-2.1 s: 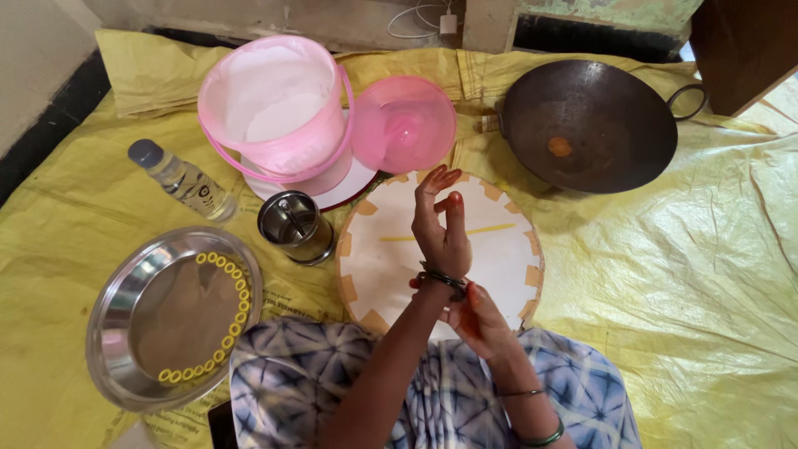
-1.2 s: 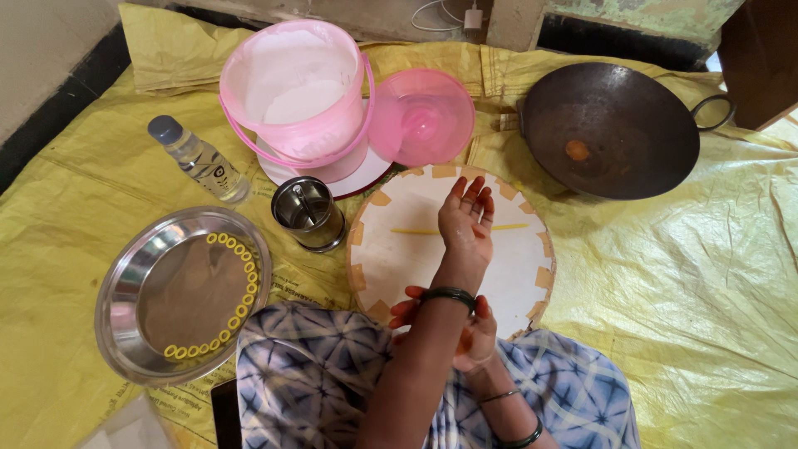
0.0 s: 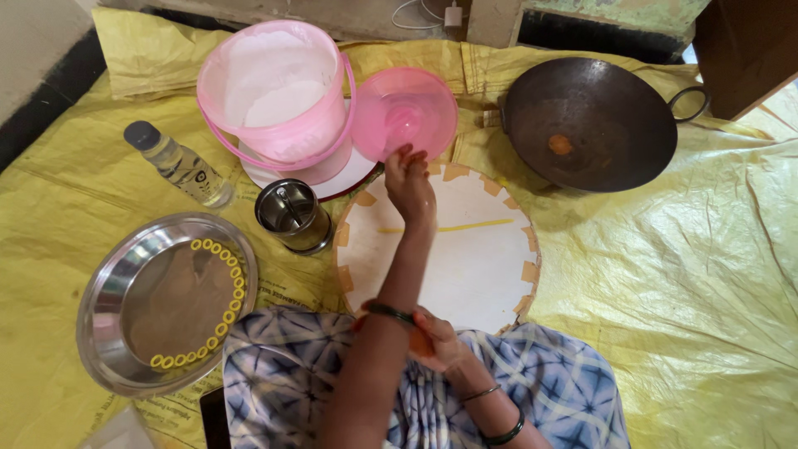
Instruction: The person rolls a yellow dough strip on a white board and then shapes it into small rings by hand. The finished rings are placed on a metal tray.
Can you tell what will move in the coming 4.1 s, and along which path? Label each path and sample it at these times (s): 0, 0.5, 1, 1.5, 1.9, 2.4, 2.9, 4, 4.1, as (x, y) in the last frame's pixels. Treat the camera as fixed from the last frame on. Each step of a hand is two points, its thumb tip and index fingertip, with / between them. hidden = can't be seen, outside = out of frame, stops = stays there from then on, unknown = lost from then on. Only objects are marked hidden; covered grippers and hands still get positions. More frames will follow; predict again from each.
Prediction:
yellow dough strip: (445, 228) (445, 228) (419, 229) (420, 216) (417, 234) (414, 223) (416, 215) (405, 232) (405, 235)
left hand: (418, 156)/(410, 143) (362, 230)/(353, 210) (354, 200)/(355, 193) (348, 189)/(355, 187) (347, 185)/(358, 184) (344, 184)/(357, 185) (344, 187)/(358, 188) (331, 186)/(341, 184) (333, 186)/(342, 184)
right hand: (419, 311)/(382, 303) (503, 256)/(492, 249) (408, 227)/(412, 198) (380, 189)/(388, 160) (378, 223)/(383, 192) (375, 203)/(380, 171) (377, 180)/(383, 147) (349, 225)/(357, 194) (348, 231)/(354, 199)

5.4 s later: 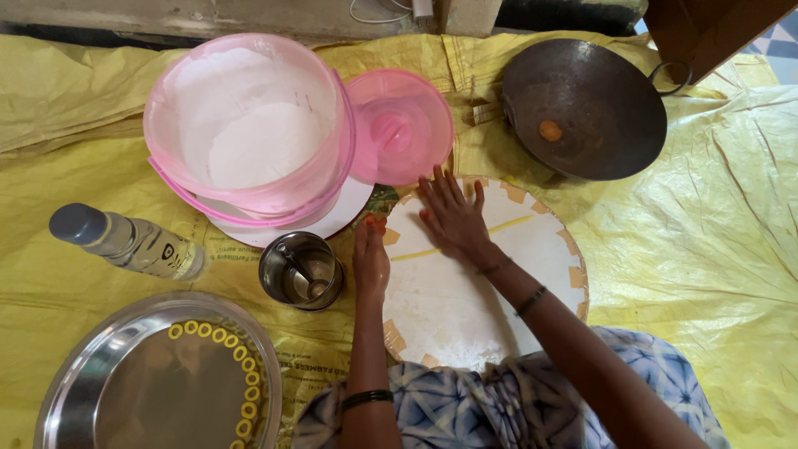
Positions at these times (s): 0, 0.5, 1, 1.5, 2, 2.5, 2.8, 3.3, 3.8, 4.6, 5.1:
yellow dough strip: (461, 241) (462, 244) (468, 255) (460, 234) (470, 258) (469, 254) (469, 256) (462, 244) (492, 234) (492, 235) (499, 234)
left hand: (369, 220)/(370, 214) (371, 220)/(374, 216) (372, 221)/(378, 216) (371, 221)/(373, 216) (372, 223)/(374, 219) (372, 222)/(378, 219) (372, 222)/(377, 218) (372, 224)/(378, 222) (447, 254)/(439, 233) (436, 258)/(434, 248) (441, 244)/(428, 224)
right hand: (423, 212)/(422, 177) (421, 213)/(421, 178) (442, 235)/(440, 199) (430, 193)/(433, 158) (448, 238)/(448, 203) (465, 218)/(466, 185) (466, 221)/(467, 187) (489, 208)/(495, 178) (553, 236)/(549, 213) (549, 220)/(547, 211) (569, 211)/(564, 200)

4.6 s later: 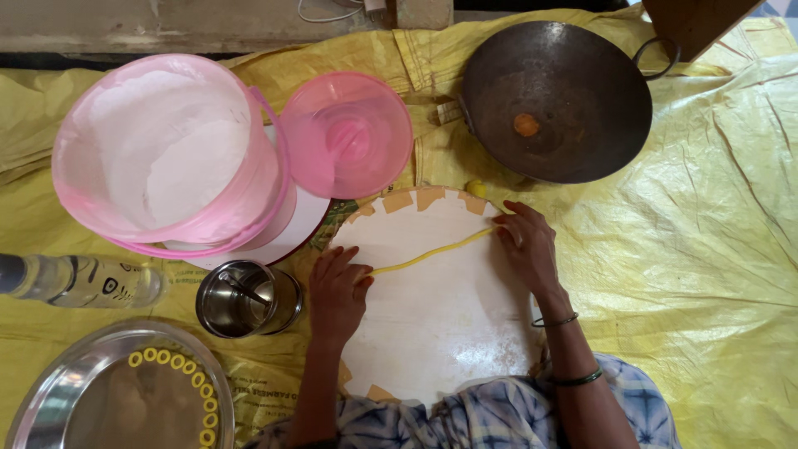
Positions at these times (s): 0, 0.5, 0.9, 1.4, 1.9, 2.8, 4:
yellow dough strip: (434, 252) (438, 252) (433, 253) (434, 276) (435, 256) (434, 274) (437, 272)
left hand: (370, 281)/(367, 271) (371, 268)/(356, 245) (363, 262)/(348, 234) (359, 257)/(348, 234) stops
right hand: (501, 232)/(498, 221) (519, 221)/(515, 209) (457, 209)/(459, 175) (450, 243)/(446, 207) (435, 216)/(436, 180) (450, 244)/(448, 207) (468, 216)/(474, 180)

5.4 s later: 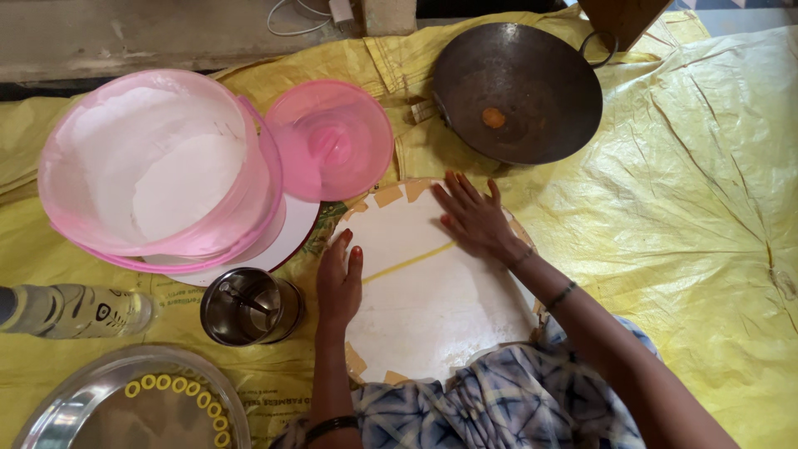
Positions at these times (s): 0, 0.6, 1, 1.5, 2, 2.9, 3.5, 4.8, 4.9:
yellow dough strip: (431, 253) (432, 245) (435, 264) (421, 245) (422, 247) (417, 246) (429, 271) (421, 245) (428, 254)
left hand: (357, 249)/(347, 230) (355, 247)/(346, 230) (340, 243)/(338, 228) (322, 242)/(331, 226) (303, 241)/(321, 226) (288, 242)/(310, 225) (279, 244)/(298, 225) (287, 243)/(306, 227) (288, 242)/(308, 227)
right hand: (443, 217)/(436, 184) (401, 212)/(398, 178) (407, 261)/(399, 225) (364, 234)/(360, 196) (366, 243)/(360, 206) (341, 239)/(339, 202) (349, 301)/(340, 262) (382, 217)/(377, 181) (398, 236)/(391, 200)

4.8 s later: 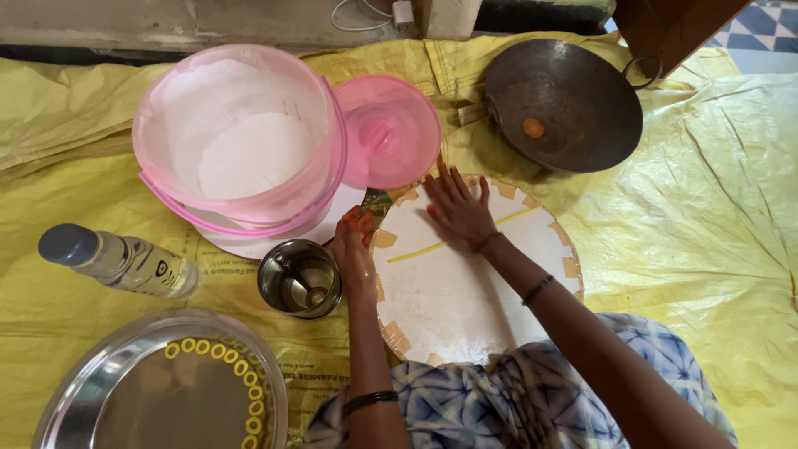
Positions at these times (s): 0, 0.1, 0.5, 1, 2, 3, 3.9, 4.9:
yellow dough strip: (463, 237) (468, 246) (466, 250) (461, 234) (474, 240) (482, 247) (471, 240) (470, 236)
left hand: (344, 219)/(358, 208) (345, 218)/(360, 208) (348, 224)/(359, 212) (368, 217)/(372, 212) (484, 235)/(452, 206) (537, 244)/(502, 210) (524, 226)/(494, 192) (506, 200)/(474, 170)
right hand: (429, 207)/(428, 173) (442, 226)/(439, 192) (442, 232)/(436, 199) (544, 217)/(542, 197) (574, 213)/(560, 210) (585, 212)/(567, 210) (591, 210)/(568, 209) (593, 211)/(570, 209)

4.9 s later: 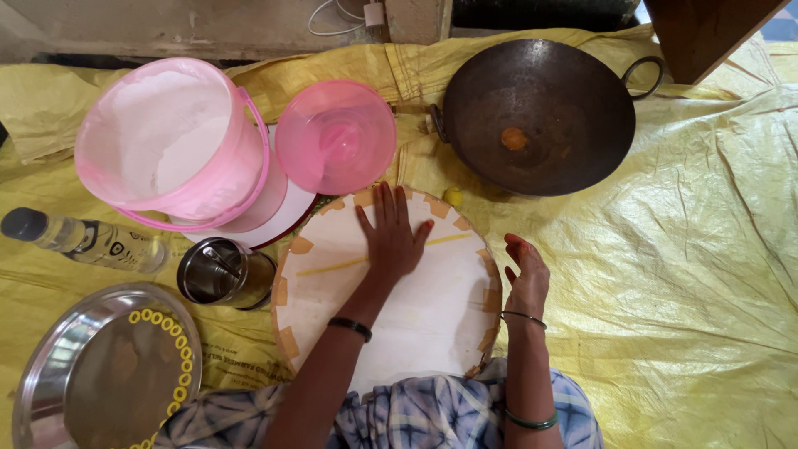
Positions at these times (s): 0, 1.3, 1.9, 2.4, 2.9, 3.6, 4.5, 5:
yellow dough strip: (384, 257) (389, 272) (383, 257) (375, 251) (387, 270) (389, 273) (386, 267) (380, 250)
left hand: (431, 221)/(397, 187) (502, 262)/(472, 214) (439, 225)/(405, 188) (426, 209)/(392, 175) (449, 267)/(421, 223) (427, 269)/(399, 226) (396, 258)/(364, 221) (362, 236)/(328, 205)

